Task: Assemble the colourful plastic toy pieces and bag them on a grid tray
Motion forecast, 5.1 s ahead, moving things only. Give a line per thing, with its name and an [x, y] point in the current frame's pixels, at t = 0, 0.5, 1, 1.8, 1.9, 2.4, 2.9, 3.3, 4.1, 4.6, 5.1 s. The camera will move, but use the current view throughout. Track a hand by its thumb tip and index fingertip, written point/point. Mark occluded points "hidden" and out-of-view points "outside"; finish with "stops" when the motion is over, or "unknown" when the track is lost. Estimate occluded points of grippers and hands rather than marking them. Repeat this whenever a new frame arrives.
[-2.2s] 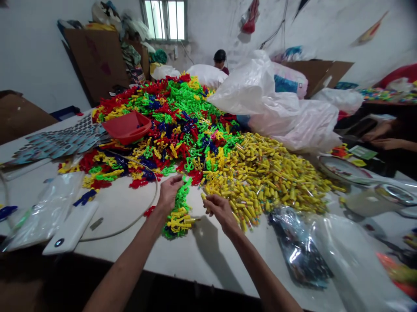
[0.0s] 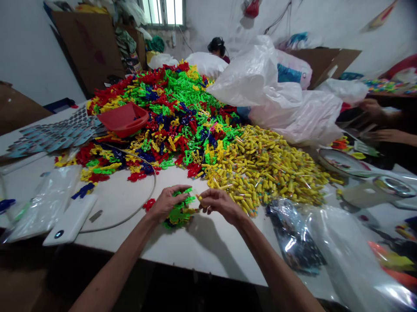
green plastic toy gun: [185, 198] [189, 210] [189, 212] [186, 209] [205, 211] stops
red plastic toy gun: [136, 176] [136, 176] [136, 176] [136, 176] [136, 176] [145, 178] [182, 208] [191, 213] [199, 223] [187, 198] [187, 198]
yellow toy dart: [200, 198] [202, 202] [198, 208] [194, 207] [196, 205] [203, 199] stops
yellow toy dart: hidden hidden hidden hidden hidden hidden hidden [203, 208] [204, 217] [197, 197] [197, 197]
left hand: [190, 194]/[191, 188] [194, 201]/[195, 199] [193, 202]/[194, 201] [189, 201]/[192, 200] [176, 189]/[179, 187] [147, 181]/[148, 182] [188, 209]/[185, 207] [199, 212]/[198, 207] [201, 220]/[198, 215] [190, 187]/[189, 187] [197, 175]/[197, 175]
right hand: [201, 202]/[199, 201] [200, 204]/[203, 201] [200, 208]/[200, 206] [197, 196]/[196, 200] [201, 192]/[200, 191] [219, 195]/[213, 192] [224, 206]/[219, 205] [208, 212]/[203, 199] [207, 209]/[212, 208] [209, 190]/[211, 189] [218, 185]/[217, 183]

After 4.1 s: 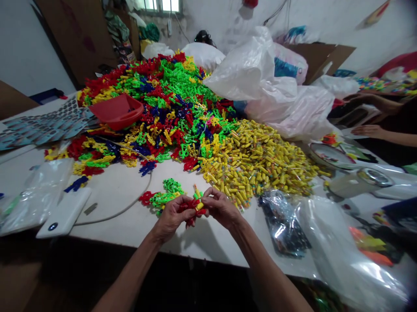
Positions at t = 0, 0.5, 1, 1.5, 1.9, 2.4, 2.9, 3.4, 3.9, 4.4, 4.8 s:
red plastic toy gun: [194, 211] [183, 188] [183, 188] [183, 188] [183, 188] [183, 188] [183, 188] [183, 188] hidden hidden hidden
red plastic toy gun: [190, 163] [190, 163] [192, 164] [183, 190] [194, 207] [188, 211] [197, 218] [198, 217] [187, 188] stops
yellow toy dart: [199, 206] [193, 188] [193, 188] [193, 188] [193, 188] [193, 188] [193, 188] [193, 188] hidden hidden hidden
yellow toy dart: hidden hidden hidden hidden hidden [213, 188] [203, 209] [201, 212] hidden hidden hidden
left hand: [197, 209]/[194, 205] [186, 179]/[185, 179] [193, 168]/[193, 168] [190, 186]/[188, 188] [200, 201]/[197, 203] [195, 208]/[194, 206] [201, 215]/[199, 207] [199, 215]/[201, 207] [188, 182]/[192, 177] [201, 170]/[201, 166] [204, 172]/[206, 170]
right hand: [202, 199]/[207, 199] [205, 182]/[206, 182] [213, 178]/[213, 176] [221, 185]/[221, 184] [220, 180]/[220, 180] [212, 194]/[212, 192] [209, 206]/[206, 211] [207, 212]/[205, 211] [208, 179]/[209, 177] [209, 170]/[214, 171] [218, 180]/[223, 186]

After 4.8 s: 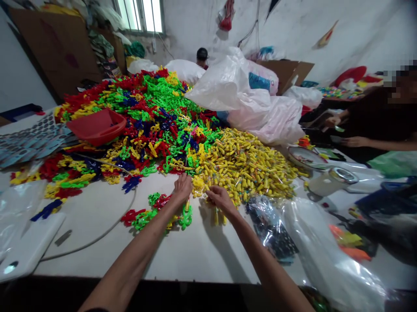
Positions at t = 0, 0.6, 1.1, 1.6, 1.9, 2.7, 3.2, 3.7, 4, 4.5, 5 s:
yellow plastic toy gun: [197, 186] [207, 189] [195, 195] [189, 213] [187, 214] [173, 209] hidden hidden hidden hidden hidden
yellow plastic toy gun: hidden hidden hidden hidden hidden hidden [202, 190] [196, 217] [201, 227] [189, 229] [191, 238]
yellow toy dart: [207, 190] [211, 198] [206, 207] [195, 214] [193, 216] hidden hidden hidden hidden hidden hidden
yellow toy dart: hidden hidden hidden hidden hidden hidden hidden [210, 214] [205, 221] [205, 224] [199, 241]
left hand: [191, 184]/[193, 182] [202, 187]/[207, 184] [193, 191]/[195, 195] [188, 203]/[185, 203] [185, 205]/[182, 204] [169, 192]/[166, 184] [205, 192]/[208, 186] [201, 209]/[203, 206] [204, 227]/[203, 217] [196, 235]/[194, 226] [196, 243]/[194, 235]
right hand: [204, 192]/[209, 197] [211, 199]/[212, 204] [210, 208]/[208, 210] [200, 217]/[198, 213] [197, 218]/[196, 212] [209, 205]/[203, 200] [214, 191]/[213, 193] [209, 214]/[210, 214] [206, 220]/[202, 214] [207, 223]/[208, 223] [203, 237]/[203, 237]

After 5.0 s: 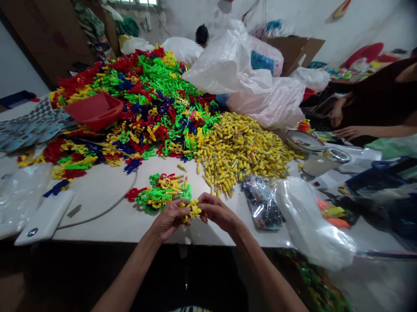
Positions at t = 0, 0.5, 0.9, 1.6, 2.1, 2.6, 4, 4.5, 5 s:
yellow plastic toy gun: [190, 211] [172, 186] [180, 186] hidden hidden hidden hidden hidden hidden
green plastic toy gun: hidden hidden hidden [192, 169] [193, 194] [186, 204] [161, 181] hidden hidden
blue plastic toy gun: hidden hidden hidden [189, 162] [189, 162] [189, 162] [192, 184] [187, 193] [185, 199]
yellow toy dart: [196, 209] [178, 185] hidden hidden hidden hidden hidden hidden hidden
yellow toy dart: hidden hidden hidden [205, 173] [202, 190] [196, 203] hidden hidden hidden
yellow toy dart: hidden hidden hidden hidden hidden hidden [203, 187] [197, 195] [194, 199]
left hand: [193, 210]/[192, 205] [173, 186]/[173, 184] [188, 156]/[190, 148] [194, 175]/[193, 164] [197, 194]/[198, 189] [193, 205]/[192, 199] [200, 183]/[198, 184] [194, 190]/[191, 191] [190, 195]/[186, 195]
right hand: [199, 205]/[200, 206] [197, 181]/[196, 176] [199, 170]/[194, 167] [209, 168]/[212, 167] [206, 189]/[207, 186] [199, 204]/[200, 199] [207, 188]/[206, 187] [203, 197]/[202, 193] [199, 203]/[199, 197]

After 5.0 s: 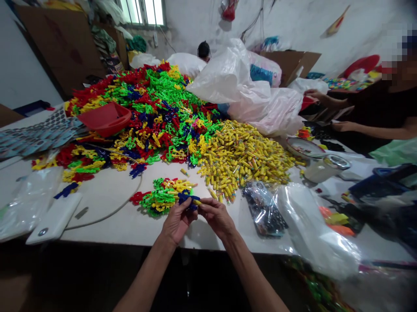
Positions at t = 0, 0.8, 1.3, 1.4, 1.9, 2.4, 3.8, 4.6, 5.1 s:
blue plastic toy gun: [188, 202] [174, 213] [169, 214] stops
yellow plastic toy gun: hidden hidden hidden hidden [183, 159] [185, 174] [176, 184] [180, 185] hidden
green plastic toy gun: hidden hidden hidden hidden hidden [171, 162] [171, 162] [171, 164] [175, 181]
yellow toy dart: [197, 203] [186, 217] [178, 212] stops
yellow toy dart: hidden hidden hidden hidden hidden [191, 175] [183, 183] hidden hidden
left hand: [193, 198]/[189, 199] [184, 212]/[184, 216] [165, 187]/[162, 181] [169, 173]/[170, 171] [180, 163]/[183, 156] [185, 163]/[185, 170] [177, 184]/[175, 191] [172, 162]/[173, 164] [183, 175]/[181, 176]
right hand: [201, 206]/[201, 201] [184, 220]/[183, 213] [183, 208]/[177, 204] [185, 203]/[180, 202] [187, 173]/[187, 173] [192, 176]/[191, 178] [180, 187]/[183, 182] [200, 166]/[198, 166] [205, 174]/[203, 172]

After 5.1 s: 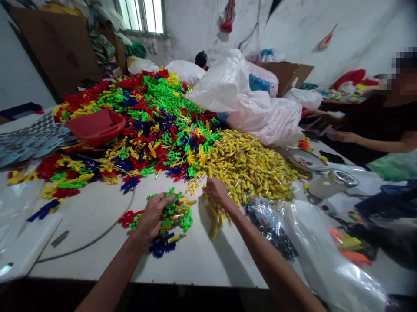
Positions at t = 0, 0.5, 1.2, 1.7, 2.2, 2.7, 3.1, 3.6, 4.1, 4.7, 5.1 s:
green plastic toy gun: [171, 204] [181, 217] [181, 226] [179, 226] [176, 214] hidden hidden hidden hidden hidden hidden
yellow plastic toy gun: hidden hidden hidden hidden [196, 187] [194, 180] [205, 206] [198, 217] [182, 210] [187, 224] [187, 224]
red plastic toy gun: hidden hidden hidden hidden hidden hidden hidden hidden hidden [180, 171] [185, 182]
yellow toy dart: hidden [190, 205] [190, 224] [188, 220] hidden hidden hidden hidden hidden hidden hidden
yellow toy dart: hidden hidden hidden hidden [212, 212] [210, 220] [217, 214] [207, 221] [194, 218] hidden hidden
left hand: [180, 197]/[178, 196] [183, 220]/[183, 214] [187, 229]/[184, 221] [185, 230]/[184, 224] [181, 197]/[179, 192] [195, 186]/[195, 181] [210, 204]/[205, 202] [202, 213]/[199, 212] [189, 210]/[181, 207] [181, 177]/[184, 175] [184, 184]/[187, 179]
right hand: [205, 189]/[202, 188] [192, 207]/[194, 199] [193, 220]/[192, 219] [190, 220]/[187, 216] [216, 224]/[213, 224] [217, 225]/[212, 216] [222, 216]/[224, 212] [213, 222]/[215, 220] [200, 218]/[201, 219] [203, 192]/[201, 188] [199, 192]/[198, 189]

